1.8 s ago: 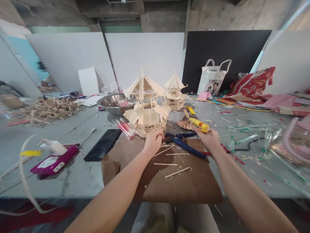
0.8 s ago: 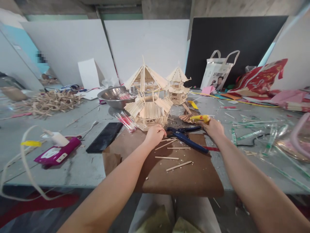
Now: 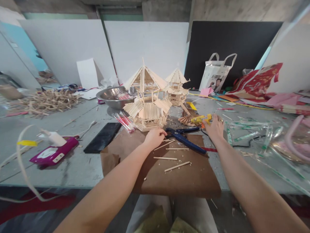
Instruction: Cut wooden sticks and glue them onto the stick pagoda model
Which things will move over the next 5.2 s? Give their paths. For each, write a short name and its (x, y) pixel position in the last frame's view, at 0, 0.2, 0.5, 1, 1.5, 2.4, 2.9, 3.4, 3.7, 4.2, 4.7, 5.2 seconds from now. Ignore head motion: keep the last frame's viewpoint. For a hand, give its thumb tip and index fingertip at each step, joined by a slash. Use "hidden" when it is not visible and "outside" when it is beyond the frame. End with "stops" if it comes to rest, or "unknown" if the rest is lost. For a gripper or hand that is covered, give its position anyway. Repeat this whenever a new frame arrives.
yellow glue gun: (202, 119) (202, 120) (196, 119) (194, 119) (201, 121) stops
left hand: (162, 135)/(166, 137) (162, 135)/(166, 136) (162, 135)/(166, 135) (162, 135)/(167, 135) (162, 133)/(166, 132) (168, 142)/(165, 142) (165, 144)/(166, 144) (149, 130)/(147, 134) (140, 128)/(137, 128) unknown
right hand: (205, 120)/(213, 114) (206, 122)/(210, 115) (202, 119)/(199, 117) (198, 118)/(197, 118) (211, 112)/(207, 115) (195, 127)/(197, 130) (194, 129)/(195, 132) (194, 130)/(195, 132) (194, 130)/(195, 133) (194, 130)/(195, 132) (194, 129)/(195, 131) (201, 108)/(192, 112)

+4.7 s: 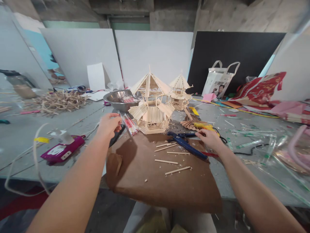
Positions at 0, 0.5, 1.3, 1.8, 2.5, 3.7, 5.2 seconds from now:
wooden chopstick: hidden (184, 131) (190, 131) (187, 129) (187, 129) (187, 129) (195, 125)
right hand: (196, 134)/(197, 136) (202, 114)/(194, 117) (200, 122)/(198, 125) (194, 125)/(194, 129) (193, 125)/(193, 131) (201, 123)/(202, 126) (196, 126)/(197, 125)

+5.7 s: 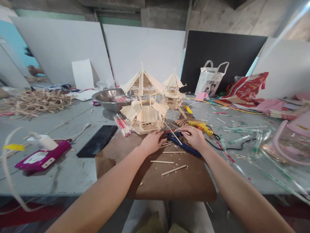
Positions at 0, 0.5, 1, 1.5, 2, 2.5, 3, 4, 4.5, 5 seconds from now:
wooden chopstick: (183, 131) (183, 127) (184, 128) (174, 122) (174, 123) (175, 132) (134, 96) hidden hidden (134, 89)
wooden chopstick: (173, 134) (173, 134) (173, 134) (174, 134) (196, 122) hidden hidden hidden hidden hidden
left hand: (166, 140)/(164, 133) (161, 136)/(160, 134) (167, 137)/(167, 130) (162, 133)/(162, 137) (164, 134)/(165, 137) (167, 138)/(168, 140) (136, 107)/(139, 107) unknown
right hand: (183, 132)/(179, 132) (190, 124)/(187, 125) (198, 120)/(196, 125) (178, 140)/(177, 139) (189, 127)/(187, 124) (186, 126)/(184, 126) (182, 131)/(181, 131) (179, 134)/(179, 134) stops

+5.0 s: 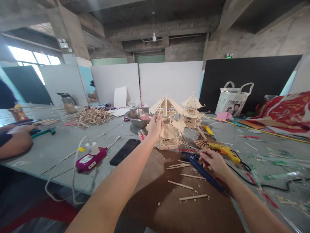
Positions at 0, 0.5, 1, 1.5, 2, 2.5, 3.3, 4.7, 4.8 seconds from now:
blue pipe cutter: (198, 165) (198, 165) (198, 165) (198, 165) (198, 165) (198, 165) (198, 165) (197, 158) (198, 156)
wooden chopstick: (160, 110) (162, 112) (166, 111) (166, 110) (166, 110) (166, 110) (166, 110) (182, 134) (184, 133)
left hand: (161, 117)/(162, 120) (162, 120)/(164, 121) (165, 117)/(166, 119) (165, 115)/(166, 118) (164, 117)/(166, 118) (164, 117)/(167, 118) (165, 117)/(167, 119) (179, 141)/(182, 146) (180, 142)/(182, 148)
right hand: (199, 153)/(199, 155) (199, 154)/(198, 155) (199, 154)/(198, 155) (199, 154)/(198, 155) (199, 154)/(198, 155) (199, 154)/(198, 155) (199, 154)/(199, 156) (201, 167)/(206, 169) (203, 163)/(207, 167)

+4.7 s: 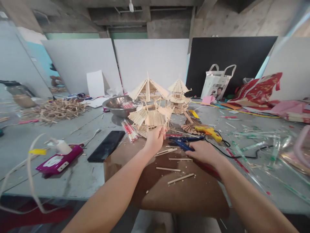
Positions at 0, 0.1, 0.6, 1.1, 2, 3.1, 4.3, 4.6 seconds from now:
blue pipe cutter: (183, 144) (184, 142) (189, 125) (190, 122) (201, 126) (182, 138) stops
wooden chopstick: (167, 122) (169, 120) (166, 123) (170, 123) (179, 127) (180, 127) stops
left hand: (165, 129)/(167, 134) (165, 131)/(168, 136) (166, 132)/(168, 135) (169, 134)/(170, 139) (174, 137)/(174, 144) (172, 138)/(171, 146) (173, 137)/(171, 145) (172, 137)/(174, 137)
right hand: (187, 151)/(191, 153) (188, 148)/(193, 151) (194, 138)/(196, 140) (195, 136)/(193, 139) (195, 142)/(191, 140) (187, 150)/(183, 134) (188, 151)/(183, 139) (187, 149)/(184, 139)

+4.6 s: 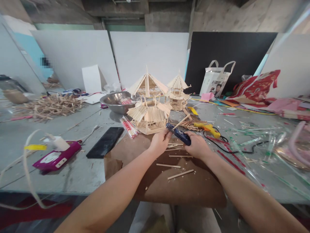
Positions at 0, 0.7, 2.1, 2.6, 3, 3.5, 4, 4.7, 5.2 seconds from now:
left hand: (172, 132)/(174, 133) (174, 133)/(175, 138) (174, 137)/(172, 143) (173, 133)/(174, 137) (175, 134)/(176, 139) (175, 134)/(174, 140) (172, 138)/(172, 143) (173, 134)/(175, 138) (174, 138)/(174, 144)

